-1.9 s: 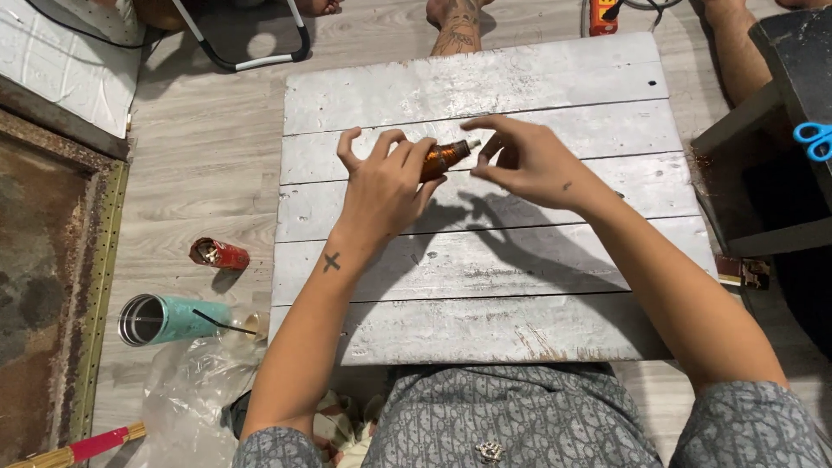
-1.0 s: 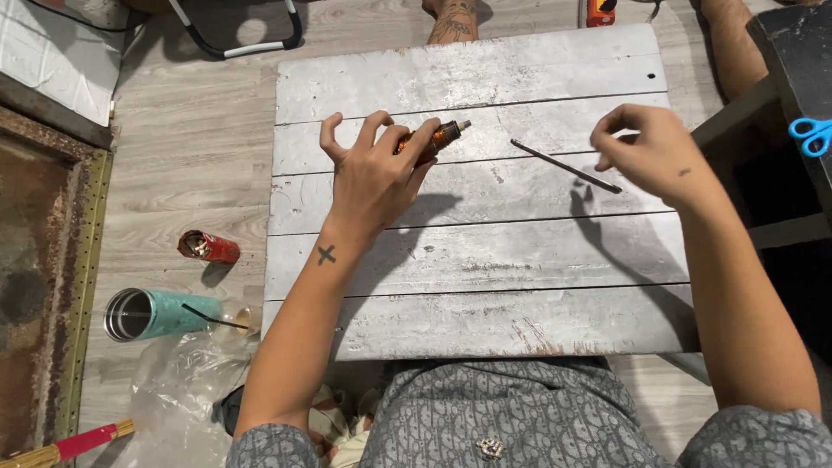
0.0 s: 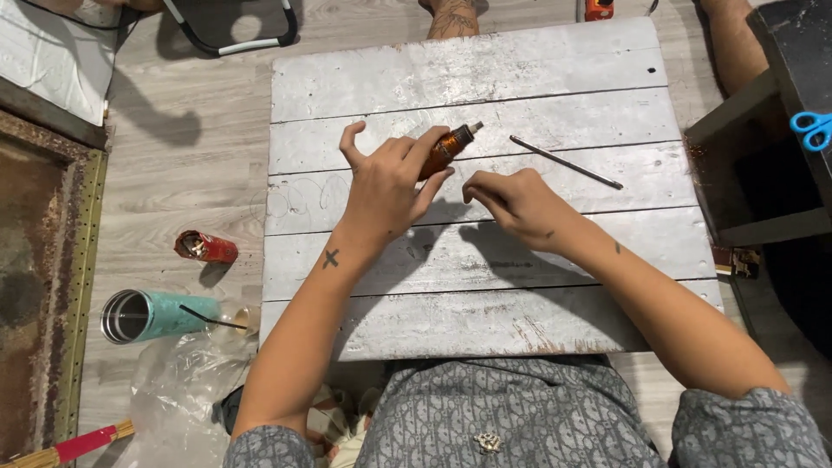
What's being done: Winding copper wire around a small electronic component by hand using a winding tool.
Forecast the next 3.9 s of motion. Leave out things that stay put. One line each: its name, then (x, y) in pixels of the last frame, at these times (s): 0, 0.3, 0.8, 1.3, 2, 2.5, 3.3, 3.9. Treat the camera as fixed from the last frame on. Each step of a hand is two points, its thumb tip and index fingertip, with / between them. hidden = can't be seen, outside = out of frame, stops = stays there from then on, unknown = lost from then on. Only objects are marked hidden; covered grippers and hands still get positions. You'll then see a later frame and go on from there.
copper-wound cylindrical component with metal tip: (445, 149) (455, 187) (445, 170) (453, 207) (451, 191) (453, 199) (434, 157) (404, 138)
left hand: (448, 167)/(444, 128) (458, 205)/(456, 167) (451, 194)/(448, 157) (457, 221)/(456, 191) (460, 208)/(463, 178) (454, 214)/(452, 185) (457, 166)/(450, 159) (424, 140)/(427, 141)
right hand: (468, 189)/(468, 200) (491, 181)/(488, 192) (489, 203)/(476, 214) (493, 191)/(490, 198) (492, 195)/(488, 196) (479, 201)/(490, 205) (479, 186)/(480, 125) (535, 163)/(538, 174)

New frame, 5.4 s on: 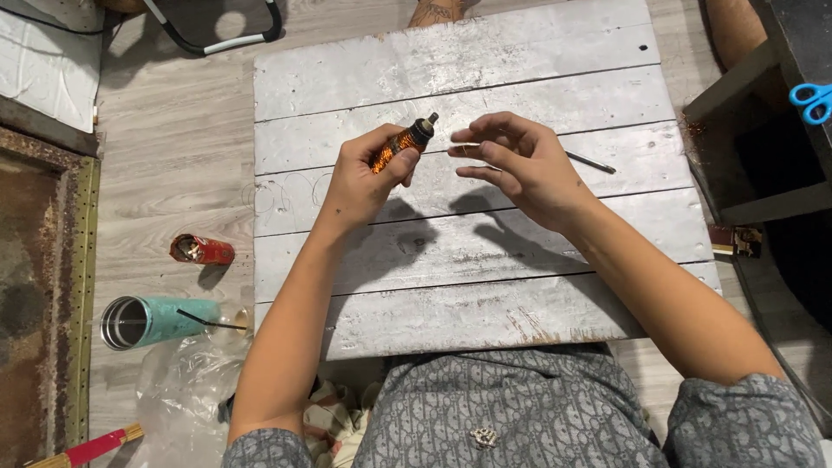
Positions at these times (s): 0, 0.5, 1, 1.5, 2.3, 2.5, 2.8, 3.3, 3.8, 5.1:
copper-wound cylindrical component with metal tip: (402, 144) (376, 122) (339, 111) (285, 100) (312, 108) (314, 117) (323, 126) (231, 107) (217, 92) (363, 129)
left hand: (418, 148)/(426, 150) (389, 122)/(400, 130) (345, 105)/(359, 111) (283, 93)/(306, 89) (313, 100)/(332, 102) (317, 116)/(336, 114) (325, 129)/(343, 121) (217, 91)/(244, 84) (207, 81)/(236, 85) (379, 128)/(388, 142)
right hand: (481, 145)/(471, 126) (476, 189)/(480, 167) (523, 193)/(508, 180) (559, 161)/(544, 157) (526, 186)/(521, 181) (520, 152)/(531, 153) (497, 92)/(430, 81) (528, 92)/(507, 93) (673, 94)/(658, 115) (429, 166)/(436, 166)

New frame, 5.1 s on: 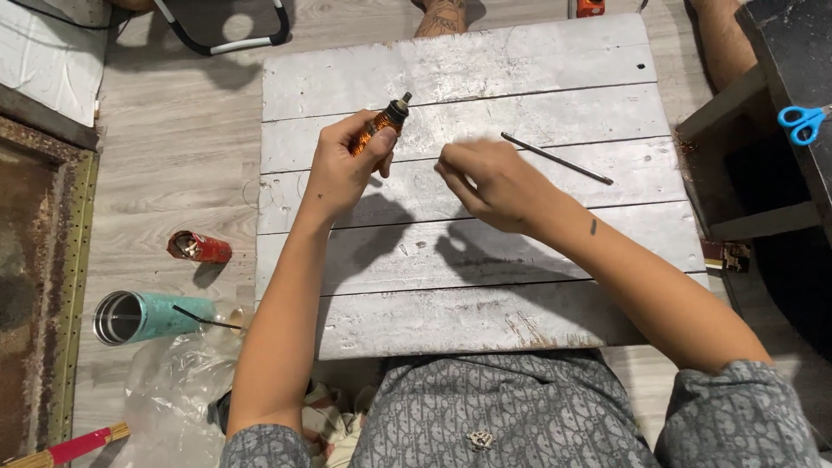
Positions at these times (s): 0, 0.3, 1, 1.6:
copper-wound cylindrical component with metal tip: (378, 129) (408, 156) (431, 170) (437, 211)
left hand: (395, 128)/(401, 142) (424, 163)/(420, 182) (444, 187)/(432, 188) (441, 234)/(435, 234)
right hand: (440, 168)/(447, 168) (459, 176)/(457, 193) (463, 193)/(465, 201) (471, 204)/(460, 212)

